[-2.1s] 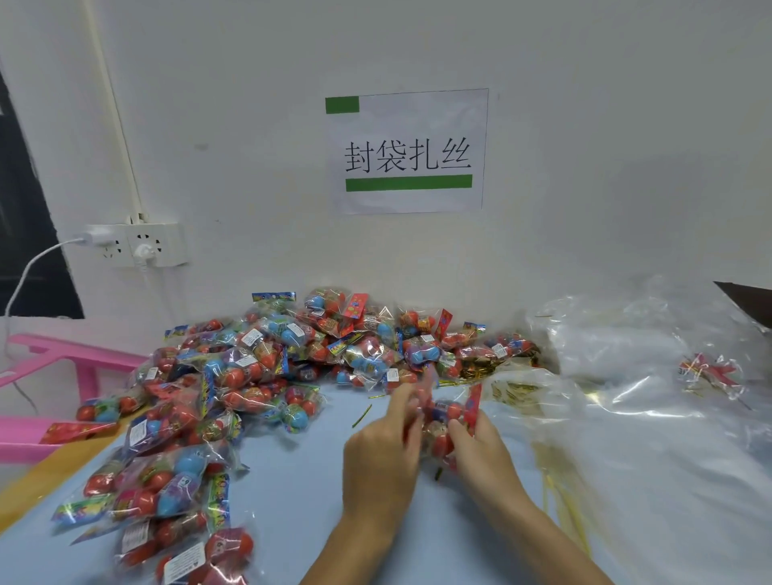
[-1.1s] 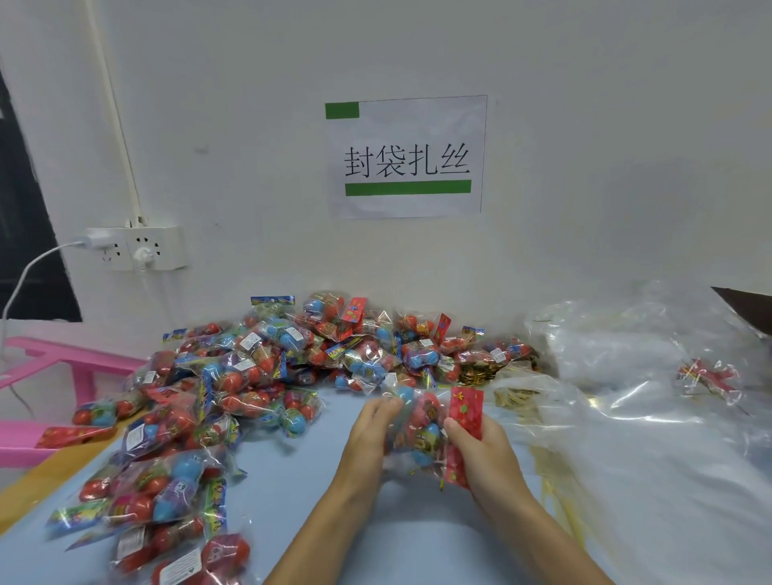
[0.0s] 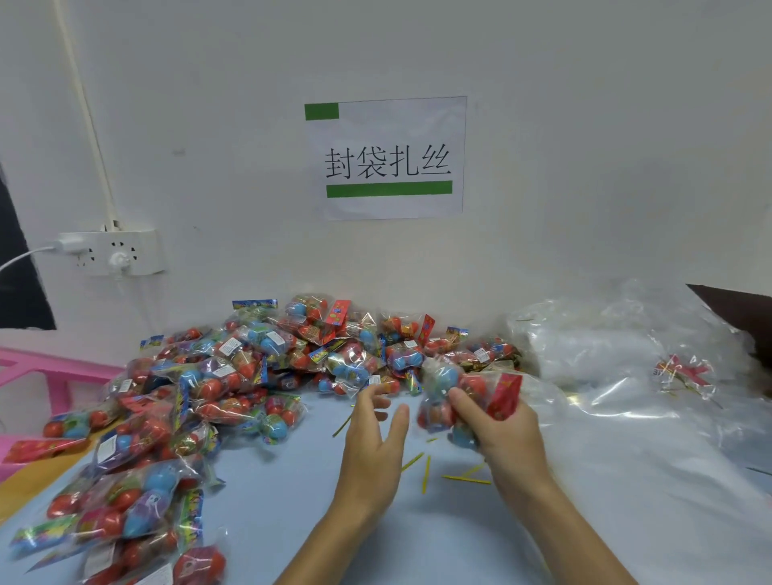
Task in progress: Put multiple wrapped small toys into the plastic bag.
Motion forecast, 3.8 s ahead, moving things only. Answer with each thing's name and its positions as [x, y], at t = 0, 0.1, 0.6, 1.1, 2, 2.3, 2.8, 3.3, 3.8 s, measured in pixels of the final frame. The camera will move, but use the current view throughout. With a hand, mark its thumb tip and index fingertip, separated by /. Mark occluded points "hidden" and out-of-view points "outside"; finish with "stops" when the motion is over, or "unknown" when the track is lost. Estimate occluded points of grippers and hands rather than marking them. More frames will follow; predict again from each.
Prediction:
red-header toy ball packets: [464, 402] [488, 389] [512, 398] [478, 438] [488, 398] [460, 401] [442, 416] [468, 397] [501, 390]
clear plastic bag: [543, 420] [543, 420] [523, 391] [452, 389] [441, 382] [422, 372] [422, 374] [458, 376] [490, 387]
left hand: [405, 397]/[396, 384] [419, 406]/[408, 379] [465, 403]/[473, 395] [425, 394]/[418, 383] [464, 439]/[467, 413] [437, 404]/[425, 357] [420, 394]/[427, 380] [414, 391]/[403, 383] [473, 446]/[471, 460]
right hand: [448, 395]/[452, 395] [477, 381]/[478, 383] [509, 384]/[499, 381] [459, 415]/[462, 412] [473, 399]/[484, 397] [423, 412]/[455, 379] [406, 435]/[426, 396] [439, 408]/[465, 400] [477, 385]/[492, 387]

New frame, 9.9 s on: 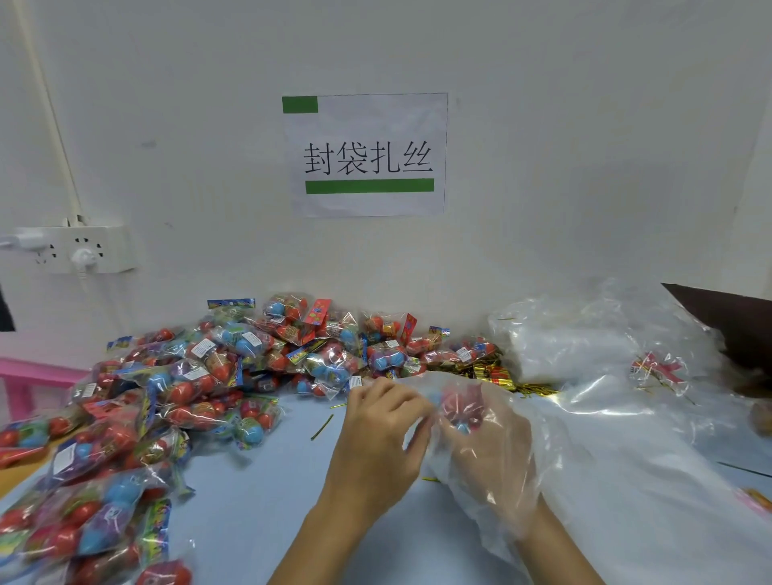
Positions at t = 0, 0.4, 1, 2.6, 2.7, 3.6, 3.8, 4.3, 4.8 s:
red-header toy ball packets: hidden hidden [451, 399] hidden [427, 446] [413, 449] [411, 449] [383, 421] [378, 415]
clear plastic bag: [489, 456] [482, 464] [475, 437] [458, 457] [451, 458] [428, 451] [421, 449] [390, 427] [398, 417]
left hand: [432, 419]/[437, 408] [414, 401]/[421, 402] [367, 413]/[358, 399] [398, 391]/[404, 389] [395, 390]/[398, 386] [376, 456]/[374, 384] [387, 438]/[378, 403] [350, 408]/[345, 391] [336, 404]/[333, 388]

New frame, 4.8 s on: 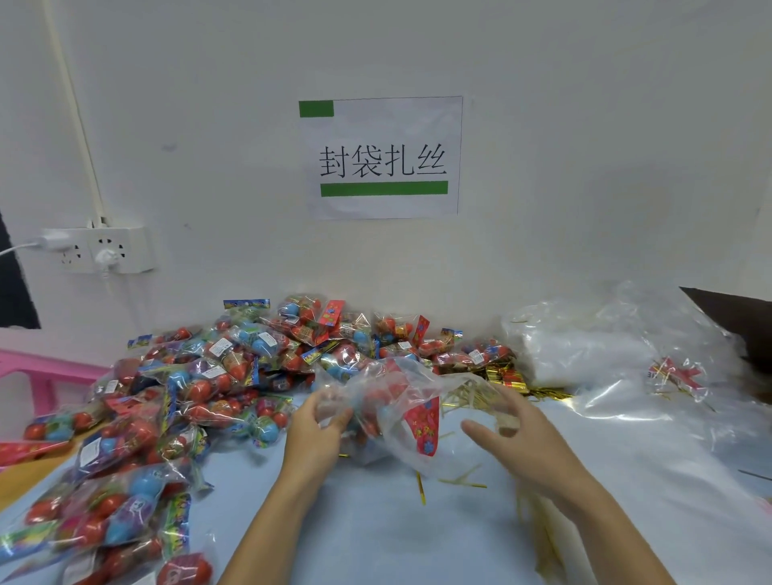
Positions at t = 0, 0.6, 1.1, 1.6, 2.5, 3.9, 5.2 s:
red-header toy ball packets: [392, 416] [404, 454] [407, 391] [413, 410] [410, 413] stops
clear plastic bag: [413, 419] [409, 427] [410, 374] [420, 380] [411, 381] [414, 407] [414, 407]
blue-header toy ball packet: [265, 422] [265, 422] [265, 422] [265, 422] [265, 422] [254, 410] [352, 311]
left hand: [351, 404]/[347, 388] [344, 379]/[342, 381] [344, 360]/[350, 323] [394, 403]/[383, 398] [407, 324]/[392, 322] [290, 417]/[289, 399] [341, 292]/[360, 298]
right hand: [459, 423]/[477, 381] [496, 397]/[486, 397] [483, 318]/[473, 311] [480, 333]/[475, 315] [466, 318]/[458, 297] [489, 302]/[484, 282] [362, 334]/[349, 283]

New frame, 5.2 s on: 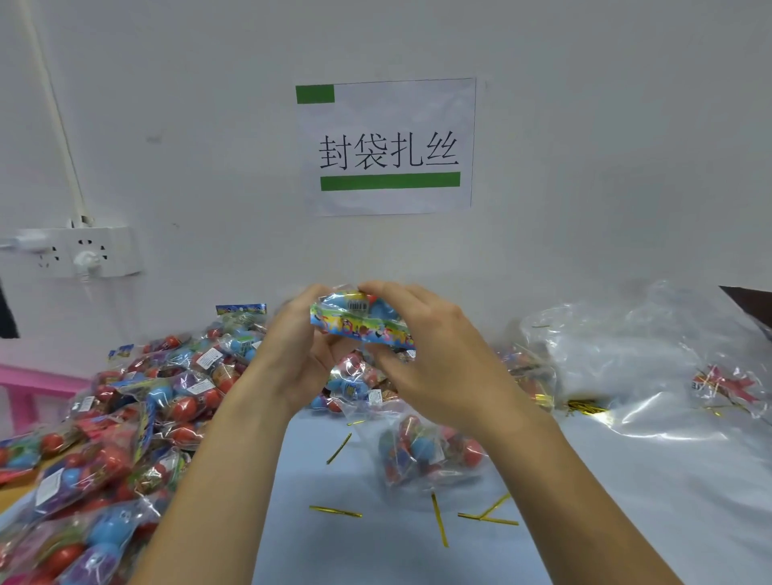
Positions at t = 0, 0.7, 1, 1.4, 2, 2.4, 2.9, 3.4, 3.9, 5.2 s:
clear plastic bag: [428, 444] [428, 444] [428, 444] [428, 444] [428, 444] [428, 444] [428, 444] [428, 444] [428, 444] [460, 418]
blue-header toy ball packet: [359, 317] [392, 301] [387, 301] [390, 303] [398, 305] [413, 304] [430, 308] [424, 316] [436, 334] [549, 344]
blue-header toy ball packet: [352, 378] [352, 378] [352, 378] [352, 378] [342, 382] [328, 380] [338, 284] [410, 300] [431, 313] [550, 323]
left hand: [345, 294]/[368, 301] [333, 365]/[343, 347] [368, 405]/[371, 391] [368, 392]/[368, 384] [335, 380]/[321, 374] [300, 374]/[296, 360] [301, 280]/[303, 264] [349, 255]/[356, 273] [384, 261]/[377, 280] [481, 352]/[473, 361]
right hand: [371, 344]/[355, 283] [404, 307]/[393, 284] [399, 308]/[388, 285] [402, 307]/[391, 284] [410, 309]/[399, 285] [425, 304]/[419, 286] [437, 308]/[436, 309] [423, 306]/[404, 307] [414, 294]/[404, 321] [522, 332]/[540, 332]

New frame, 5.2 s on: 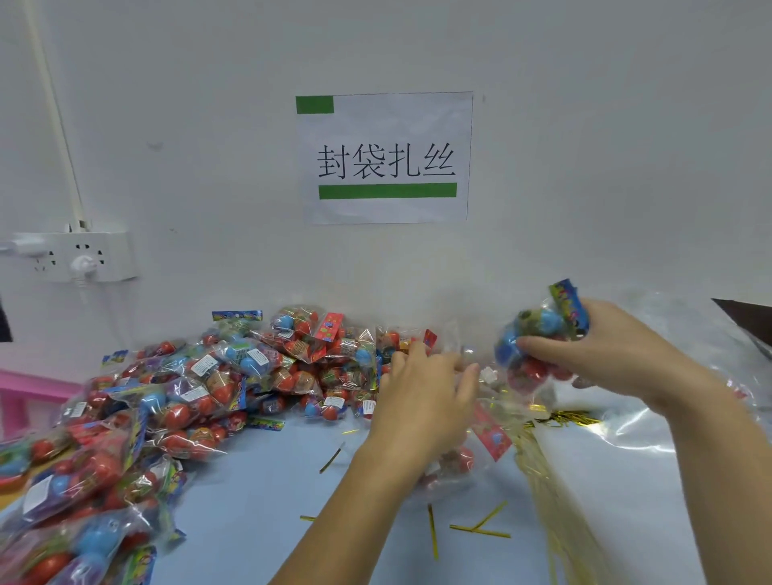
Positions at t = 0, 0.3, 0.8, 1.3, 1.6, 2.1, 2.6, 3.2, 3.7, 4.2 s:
red-header toy ball packets: [449, 458] [440, 454] [425, 458] [417, 454] [405, 454] [390, 475] [393, 471] [380, 470] [385, 471] [388, 479]
clear plastic bag: [452, 428] [442, 433] [433, 444] [425, 439] [416, 439] [397, 445] [407, 445] [402, 436] [405, 428] [408, 434]
blue-header toy ball packet: [540, 356] [506, 376] [472, 376] [462, 364] [449, 384] [438, 389] [408, 431] [392, 428] stops
blue-header toy ball packet: [540, 335] [507, 356] [472, 356] [460, 342] [446, 361] [438, 365] hidden hidden [408, 396] [397, 404]
left hand: [474, 362]/[467, 371] [443, 350]/[430, 386] [451, 346]/[444, 318] [433, 341]/[424, 348] [431, 323]/[435, 338] [427, 324]/[433, 353] [458, 331]/[476, 343] [427, 358]/[397, 367] [410, 343]/[398, 359] [435, 345]/[425, 362]
right hand: [516, 343]/[533, 343] [482, 369]/[504, 367] [457, 373]/[485, 385] [440, 351]/[476, 371] [429, 382]/[456, 394] [415, 372]/[431, 389] [415, 401]/[395, 424] [400, 398]/[393, 416] [405, 399]/[402, 408] [420, 398]/[413, 388]

